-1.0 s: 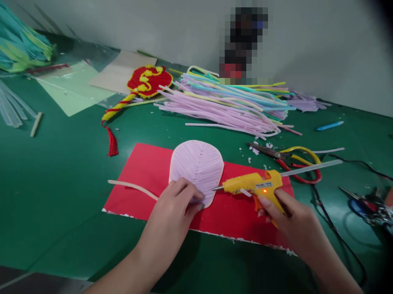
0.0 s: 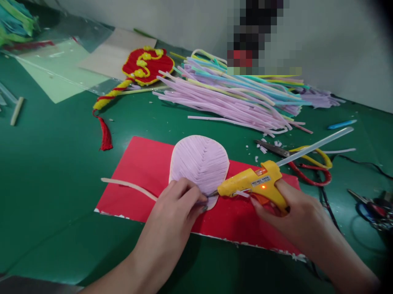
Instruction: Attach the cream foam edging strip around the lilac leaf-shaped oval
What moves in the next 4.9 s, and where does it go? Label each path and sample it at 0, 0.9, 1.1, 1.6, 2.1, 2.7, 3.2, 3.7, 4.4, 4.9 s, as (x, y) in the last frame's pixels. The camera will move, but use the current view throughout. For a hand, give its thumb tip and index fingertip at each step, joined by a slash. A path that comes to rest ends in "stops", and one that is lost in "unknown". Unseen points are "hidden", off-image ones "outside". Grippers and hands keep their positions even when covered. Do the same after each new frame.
yellow hot glue gun: (259, 181) (257, 180) (257, 180) (258, 180) (261, 181) (285, 184) (301, 188) (362, 181) (324, 180) (314, 174)
right hand: (254, 198)/(264, 193) (259, 197)/(264, 196) (259, 199)/(262, 193) (262, 198)/(263, 193) (264, 198)/(266, 193) (274, 203)/(301, 215) (283, 209)/(319, 226) (348, 193)/(350, 209) (331, 194)/(329, 193) (320, 187)/(320, 183)

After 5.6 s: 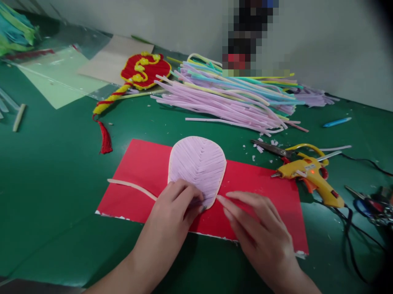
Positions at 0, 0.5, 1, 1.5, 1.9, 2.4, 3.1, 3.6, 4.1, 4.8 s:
left hand: (195, 203)/(203, 203) (199, 202)/(206, 200) (195, 208)/(206, 201) (205, 224)/(205, 201) (201, 224)/(205, 202) (202, 224)/(207, 202) (201, 224)/(206, 202) stops
right hand: (233, 215)/(219, 202) (231, 213)/(211, 200) (232, 215)/(213, 200) (230, 214)/(213, 199) (230, 213)/(213, 199) (231, 213)/(213, 198) (230, 213)/(215, 198) (230, 214)/(215, 199) (229, 213)/(215, 199) (228, 211)/(222, 202)

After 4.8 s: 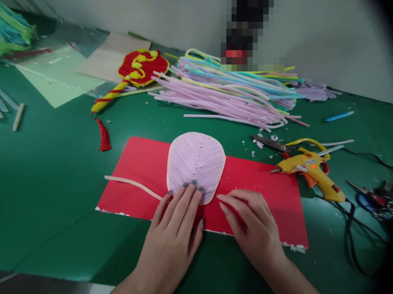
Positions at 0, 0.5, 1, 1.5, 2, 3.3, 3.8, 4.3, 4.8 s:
left hand: (198, 218)/(203, 192) (191, 221)/(200, 201) (184, 218)/(187, 195) (183, 218)/(187, 195) (180, 223)/(190, 203) (164, 216)/(176, 203) (176, 222)/(190, 201) (202, 237)/(204, 205) (197, 230)/(203, 202)
right hand: (227, 206)/(221, 197) (236, 204)/(235, 217) (242, 212)/(239, 226) (242, 210)/(233, 207) (239, 213)/(228, 211) (236, 209)/(227, 209) (237, 212)/(226, 205) (220, 219)/(210, 198) (219, 219)/(208, 198)

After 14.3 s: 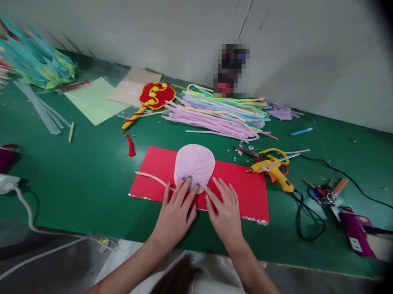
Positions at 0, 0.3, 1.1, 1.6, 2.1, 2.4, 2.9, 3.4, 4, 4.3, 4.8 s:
right hand: (211, 199)/(204, 186) (207, 198)/(204, 184) (207, 198)/(204, 183) (205, 197)/(204, 181) (206, 198)/(204, 181) (205, 199)/(202, 182) (209, 199)/(203, 187) (209, 199)/(204, 186) (209, 198)/(205, 186) (207, 198)/(206, 182) (207, 198)/(210, 180)

